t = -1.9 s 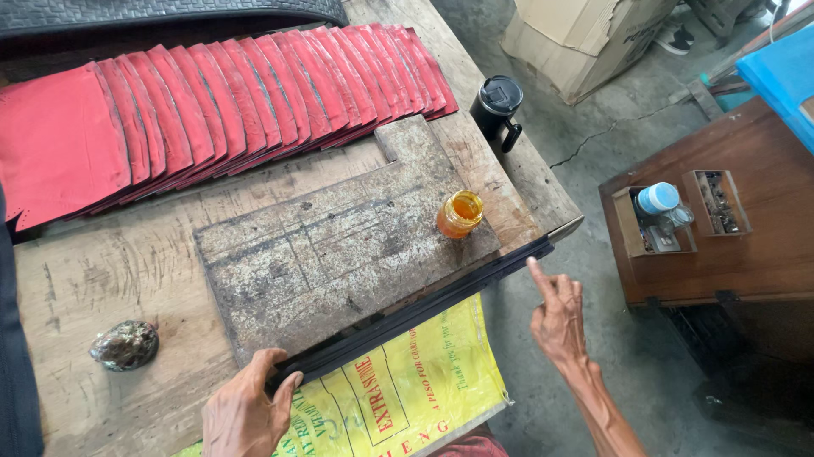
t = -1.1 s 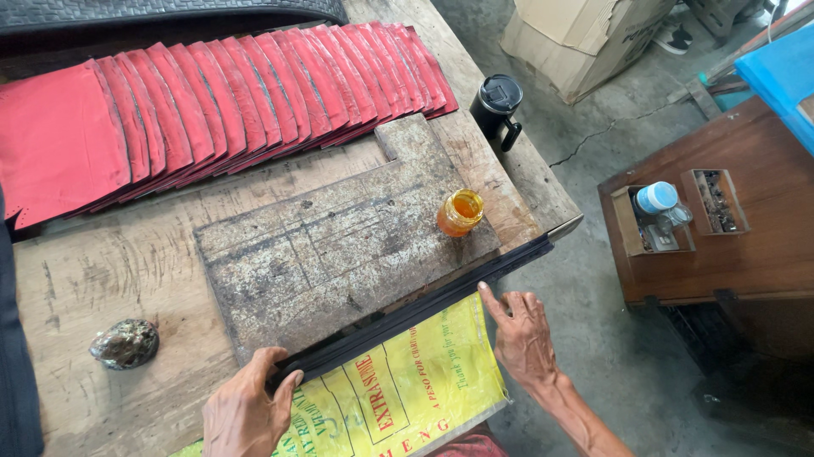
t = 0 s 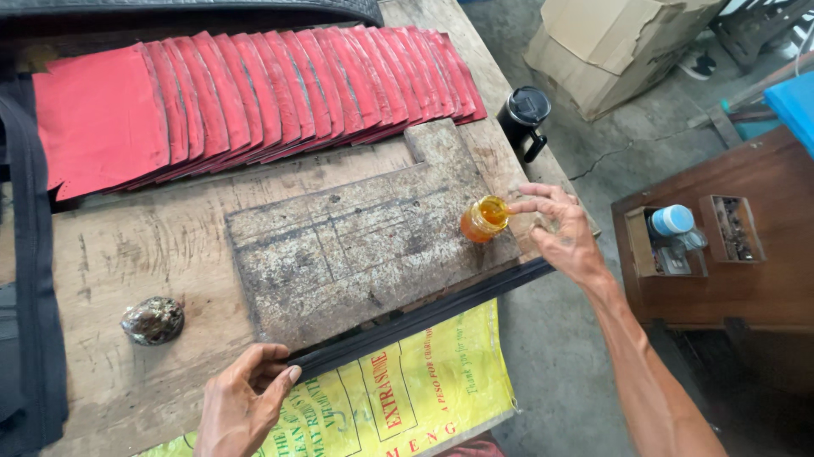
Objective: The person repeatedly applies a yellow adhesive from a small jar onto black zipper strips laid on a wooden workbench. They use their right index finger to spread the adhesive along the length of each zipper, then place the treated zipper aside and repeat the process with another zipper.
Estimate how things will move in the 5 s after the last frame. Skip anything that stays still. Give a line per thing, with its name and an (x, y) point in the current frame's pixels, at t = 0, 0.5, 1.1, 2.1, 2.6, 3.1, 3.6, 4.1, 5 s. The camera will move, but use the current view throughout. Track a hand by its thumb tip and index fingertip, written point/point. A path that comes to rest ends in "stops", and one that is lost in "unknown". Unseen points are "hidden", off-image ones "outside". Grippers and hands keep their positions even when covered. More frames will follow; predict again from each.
right hand: (536, 236)/(508, 213) (533, 306)/(526, 286) (491, 352)/(500, 296) (454, 371)/(432, 328) (501, 342)/(484, 302) (524, 329)/(512, 292) (513, 294)/(500, 242) (524, 240)/(492, 222) (437, 398)/(447, 331)

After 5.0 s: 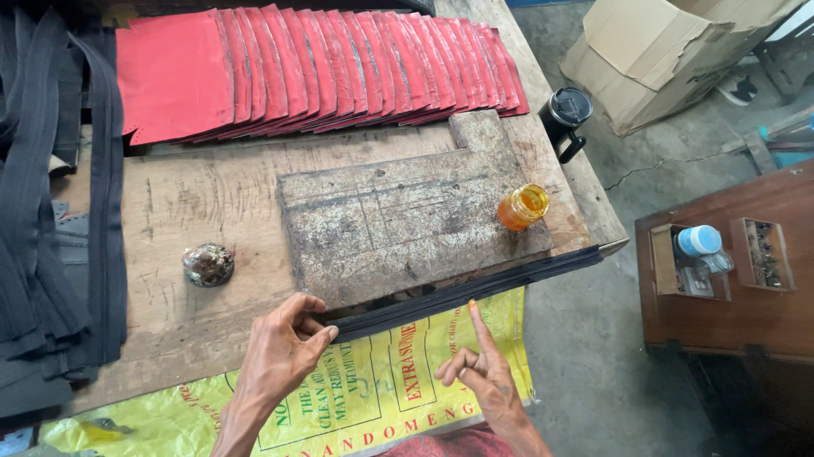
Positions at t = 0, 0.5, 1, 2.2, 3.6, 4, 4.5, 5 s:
right hand: (461, 370)/(475, 308) (444, 377)/(440, 312) (441, 372)/(459, 308) (431, 338)/(411, 324) (416, 378)/(432, 311) (397, 386)/(409, 316) (380, 400)/(344, 336) (409, 397)/(376, 325)

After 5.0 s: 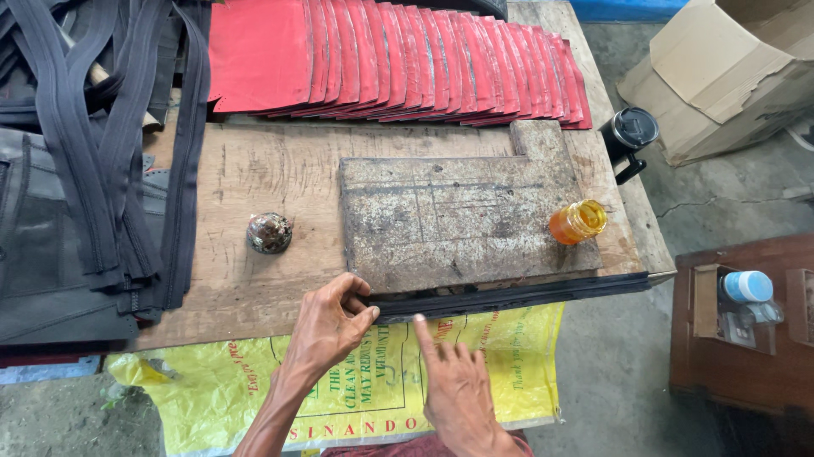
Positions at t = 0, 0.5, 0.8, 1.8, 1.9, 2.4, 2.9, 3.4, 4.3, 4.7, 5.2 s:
right hand: (442, 392)/(420, 316) (410, 376)/(395, 320) (423, 365)/(389, 317) (628, 230)/(601, 204) (630, 243)/(606, 213) (789, 248)/(795, 238) (620, 339)/(648, 292) (623, 340)/(644, 288) (654, 325)/(654, 285) (656, 329)/(654, 285) (587, 340)/(588, 297)

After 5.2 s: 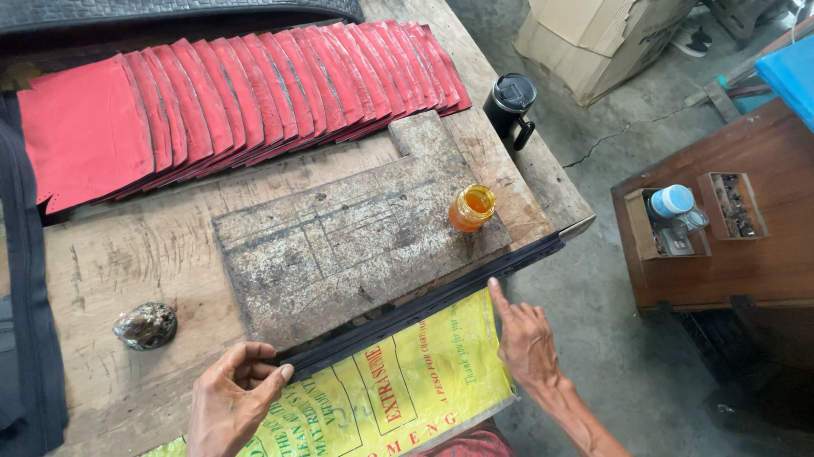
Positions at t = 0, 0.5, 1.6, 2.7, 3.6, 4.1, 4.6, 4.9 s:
right hand: (511, 320)/(498, 280) (531, 233)/(501, 212) (499, 330)/(491, 284) (500, 338)/(490, 283) (449, 359)/(421, 318) (519, 226)/(490, 213) (517, 211)/(490, 210) (450, 338)/(442, 308)

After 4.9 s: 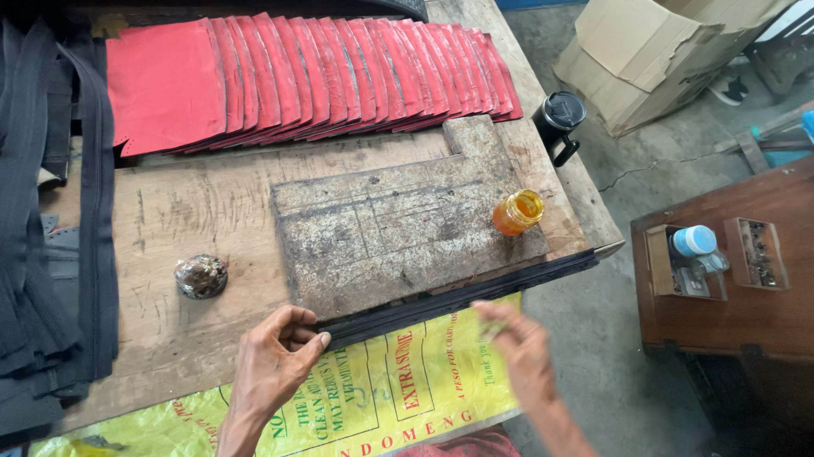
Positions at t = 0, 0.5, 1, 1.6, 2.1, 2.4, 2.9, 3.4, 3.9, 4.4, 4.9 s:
right hand: (486, 332)/(482, 302) (436, 373)/(453, 312) (416, 387)/(417, 323) (431, 385)/(413, 329) (485, 347)/(468, 306) (561, 242)/(541, 220) (566, 217)/(534, 199) (449, 364)/(446, 318) (402, 399)/(393, 331) (393, 408)/(371, 339) (385, 405)/(347, 342)

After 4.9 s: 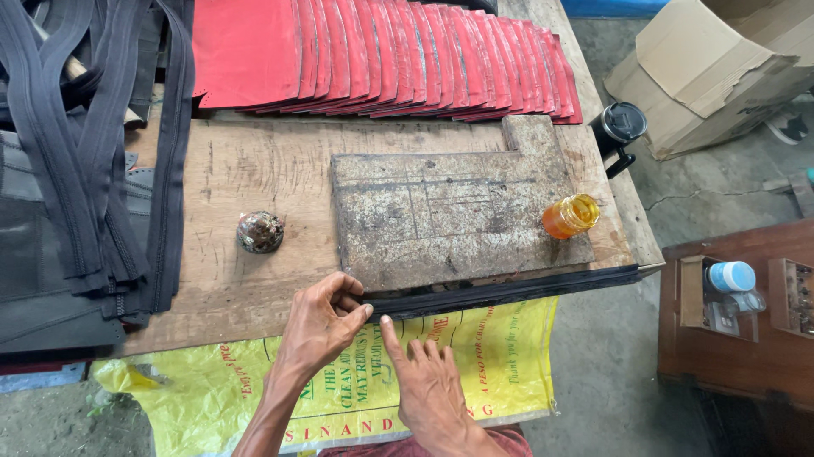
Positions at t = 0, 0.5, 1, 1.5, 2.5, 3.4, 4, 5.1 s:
black zipper strip: (504, 292) (504, 291) (504, 290) (504, 292) (507, 292) (504, 292) (508, 291) (450, 202)
left hand: (365, 308)/(358, 294) (365, 308)/(357, 294) (366, 307)/(357, 293) (367, 309)/(358, 295) (368, 309)/(359, 295) (366, 311)/(357, 294) (367, 311)/(357, 298) (306, 200)/(302, 195)
right hand: (415, 385)/(389, 319) (416, 391)/(390, 321) (440, 381)/(417, 311) (415, 387)/(398, 319) (389, 379)/(408, 317) (623, 299)/(634, 272) (645, 275)/(667, 240) (591, 202)/(610, 171)

